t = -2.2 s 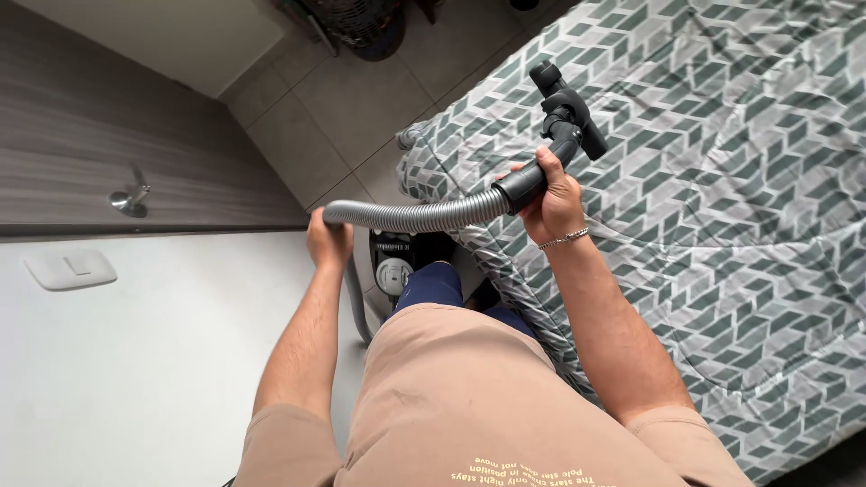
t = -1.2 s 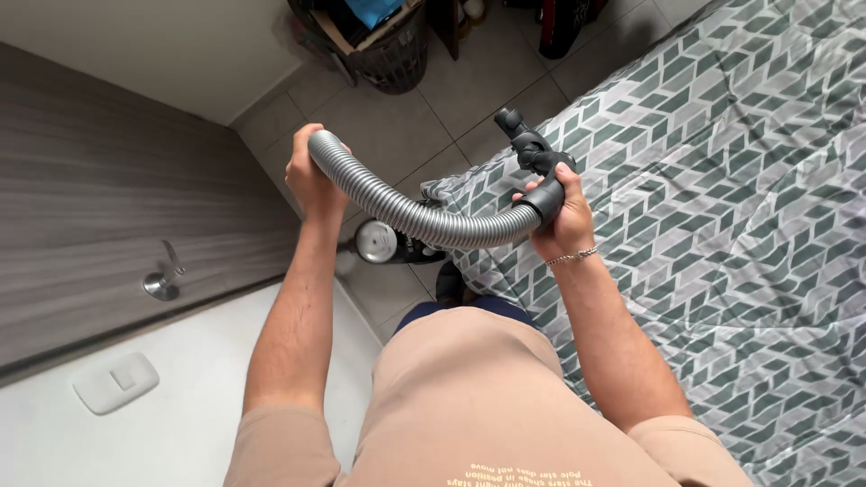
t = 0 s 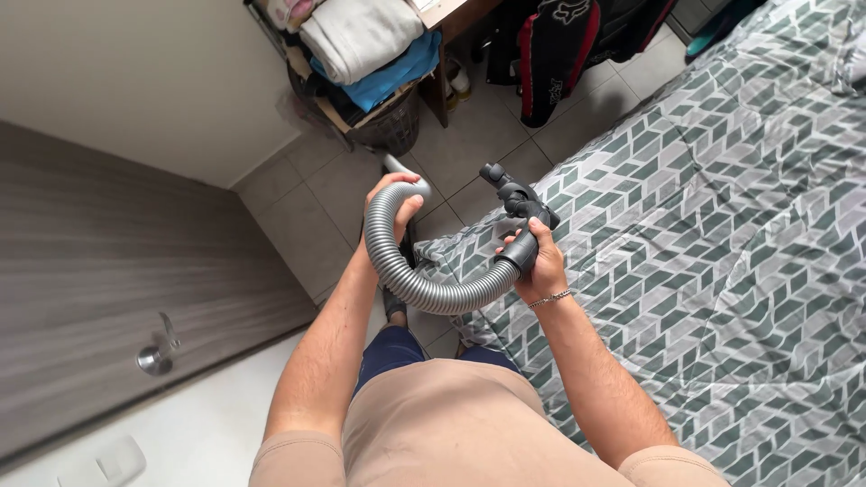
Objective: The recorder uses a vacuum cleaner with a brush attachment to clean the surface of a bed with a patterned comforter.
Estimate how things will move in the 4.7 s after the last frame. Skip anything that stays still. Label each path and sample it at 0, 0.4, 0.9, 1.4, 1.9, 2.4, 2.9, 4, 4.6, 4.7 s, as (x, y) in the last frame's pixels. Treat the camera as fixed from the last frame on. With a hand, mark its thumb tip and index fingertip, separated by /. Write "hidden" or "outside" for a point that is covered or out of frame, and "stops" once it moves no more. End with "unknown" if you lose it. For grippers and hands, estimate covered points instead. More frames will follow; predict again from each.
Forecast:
black vacuum brush wand with grey hose: (536, 223) (491, 191) (491, 167) (594, 162) (646, 151) (716, 112) (658, 102) (750, 110) (841, 159) (845, 153)
black and silver vacuum canister: (406, 246) (362, 185) (349, 158) (405, 153) (453, 122) (494, 95) (531, 71) hidden hidden hidden
left hand: (419, 199)/(415, 181) (379, 148)/(385, 129) (372, 110)/(375, 92) (428, 91)/(424, 40) (490, 128)/(521, 94) (604, 96)/(623, 76) (588, 78)/(606, 73) (697, 92)/(714, 83) (792, 122)/(803, 118) (798, 118)/(806, 113)
right hand: (538, 218)/(524, 227) (495, 195)/(481, 202) (483, 175)/(475, 183) (577, 167)/(564, 174) (630, 144)/(612, 151) (676, 104)/(663, 111) (612, 90)/(603, 110) (701, 136)/(687, 139) (749, 156)/(727, 162) (756, 154)/(733, 160)

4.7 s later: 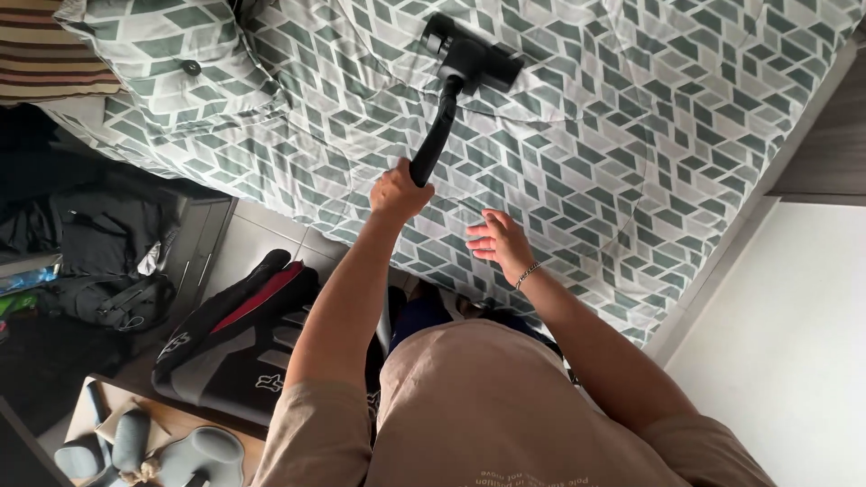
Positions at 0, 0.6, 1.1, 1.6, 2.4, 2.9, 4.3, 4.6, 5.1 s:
black vacuum brush wand with grey hose: (442, 124) (381, 282) (392, 257) (435, 126) (373, 227) (348, 295) (371, 115) (320, 211) (310, 246)
left hand: (429, 188)/(409, 173) (366, 353)/(350, 350) (383, 327)/(368, 321) (424, 179)/(405, 176) (362, 288)/(344, 281) (343, 359)/(325, 352) (355, 171)/(338, 171) (306, 275)/(284, 271) (299, 311)/(279, 303)
right hand: (491, 215)/(483, 213) (436, 241)/(428, 243) (469, 238)/(458, 243) (516, 219)/(499, 221) (456, 232)/(440, 240) (436, 245)/(423, 256) (451, 225)/(432, 229) (413, 204)/(395, 216) (403, 203)/(388, 218)

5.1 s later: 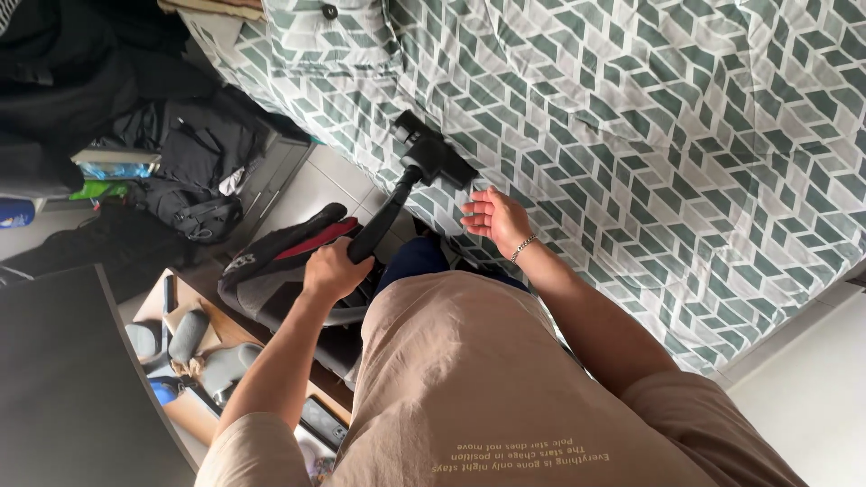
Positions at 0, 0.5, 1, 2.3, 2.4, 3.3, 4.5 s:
black vacuum brush wand with grey hose: (394, 204) (457, 68) outside (357, 131) (380, 102) (444, 16) (364, 136)
left hand: (370, 261)/(352, 249) (431, 125)/(411, 121) outside (325, 188)/(314, 183) (353, 163)/(336, 161) (418, 75)/(398, 75) (333, 195)/(322, 188)
right hand: (493, 187)/(472, 197) (520, 162)/(496, 167) (543, 165)/(517, 165) (433, 132)/(415, 146) (452, 136)/(433, 148) (501, 138)/(478, 148) (479, 142)/(455, 151)

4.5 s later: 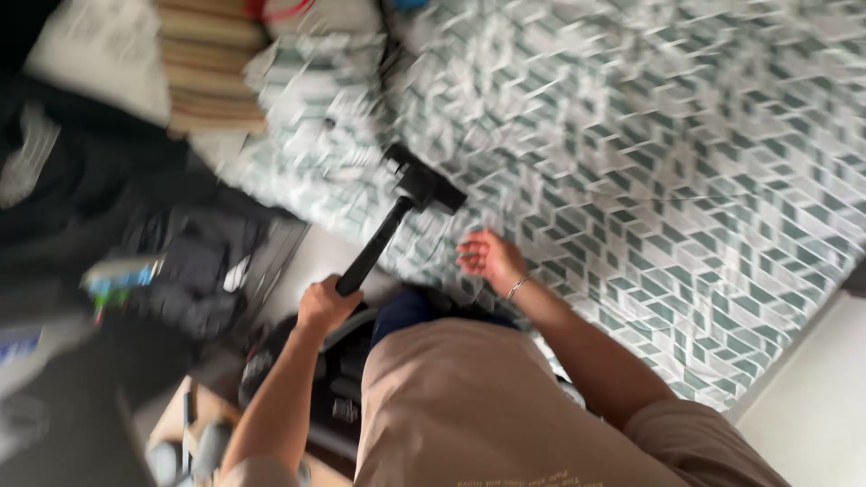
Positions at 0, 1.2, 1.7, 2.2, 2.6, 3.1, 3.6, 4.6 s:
black vacuum brush wand with grey hose: (383, 234) (371, 166) (392, 121) (410, 126) (404, 130) (411, 154) (396, 155) (374, 187)
left hand: (361, 295)/(348, 287) (343, 223)/(328, 220) (375, 173)/(358, 174) (388, 190)/(374, 168) (348, 278)/(338, 273) (261, 250)/(255, 247) (204, 206)/(170, 195) (352, 244)/(340, 238)
right hand: (491, 227)/(468, 237) (445, 183)/(425, 191) (440, 189)/(425, 197) (392, 172)/(393, 184) (374, 136)/(369, 160) (386, 174)/(387, 193) (388, 173)/(386, 192) (411, 194)/(400, 208)

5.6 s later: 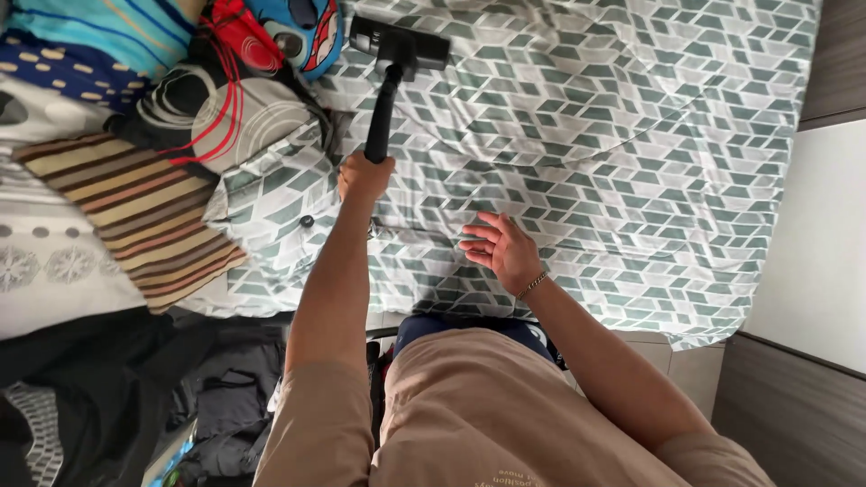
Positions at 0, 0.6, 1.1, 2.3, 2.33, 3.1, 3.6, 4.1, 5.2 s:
black vacuum brush wand with grey hose: (383, 108) (372, 268) (408, 141) (415, 268) (417, 253) (434, 189) (429, 297) (484, 156) (498, 287)
left hand: (393, 162)/(373, 162) (378, 340)/(357, 342) (416, 187)/(391, 187) (425, 327)/(399, 323) (426, 313)/(401, 311) (440, 238)/(413, 241) (431, 364)/(409, 355) (489, 201)/(460, 206) (507, 352)/(484, 360)
right hand: (507, 213)/(478, 215) (448, 231)/(428, 239) (505, 228)/(480, 230) (500, 240)/(475, 248) (506, 239)/(480, 246) (530, 250)/(502, 254) (508, 252)/(481, 262) (599, 247)/(567, 250) (583, 241)/(554, 252)

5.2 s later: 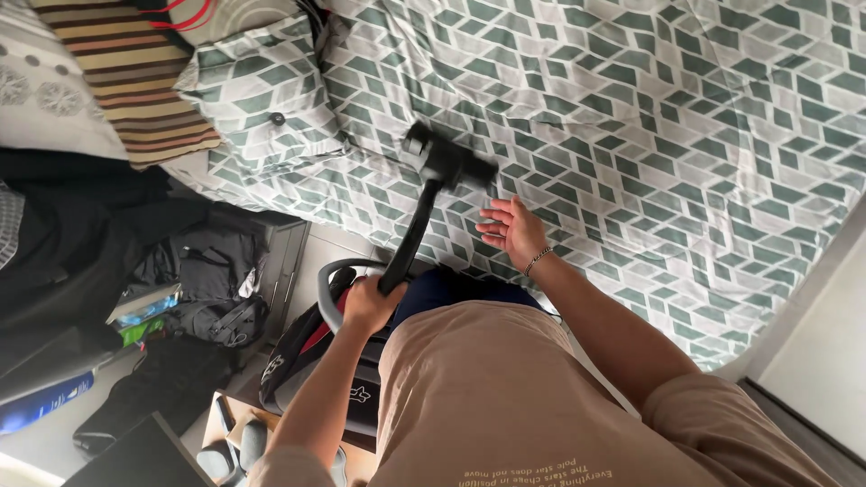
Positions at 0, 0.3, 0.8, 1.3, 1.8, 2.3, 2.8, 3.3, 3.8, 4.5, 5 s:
black vacuum brush wand with grey hose: (419, 223) (458, 139) (509, 41) (424, 185) (459, 182) (571, 44) (530, 163) (506, 250) (577, 104) (558, 142) (516, 243)
left hand: (405, 287)/(385, 289) (446, 196)/(423, 202) (511, 82)/(486, 98) (404, 243)/(384, 243) (443, 240)/(421, 241) (569, 84)/(536, 97) (522, 224)/(493, 229) (498, 311)/(472, 311) (569, 154)/(534, 160) (546, 200)/(514, 203) (500, 306)/(476, 302)
right hand: (518, 196)/(491, 204) (553, 201)/(522, 204) (571, 237)/(544, 231) (514, 202)/(488, 204) (542, 208)/(512, 210) (659, 238)/(622, 232) (630, 216)/(590, 219) (614, 214)/(574, 219) (674, 260)/(634, 252) (650, 254)/(611, 248) (642, 216)/(599, 218)

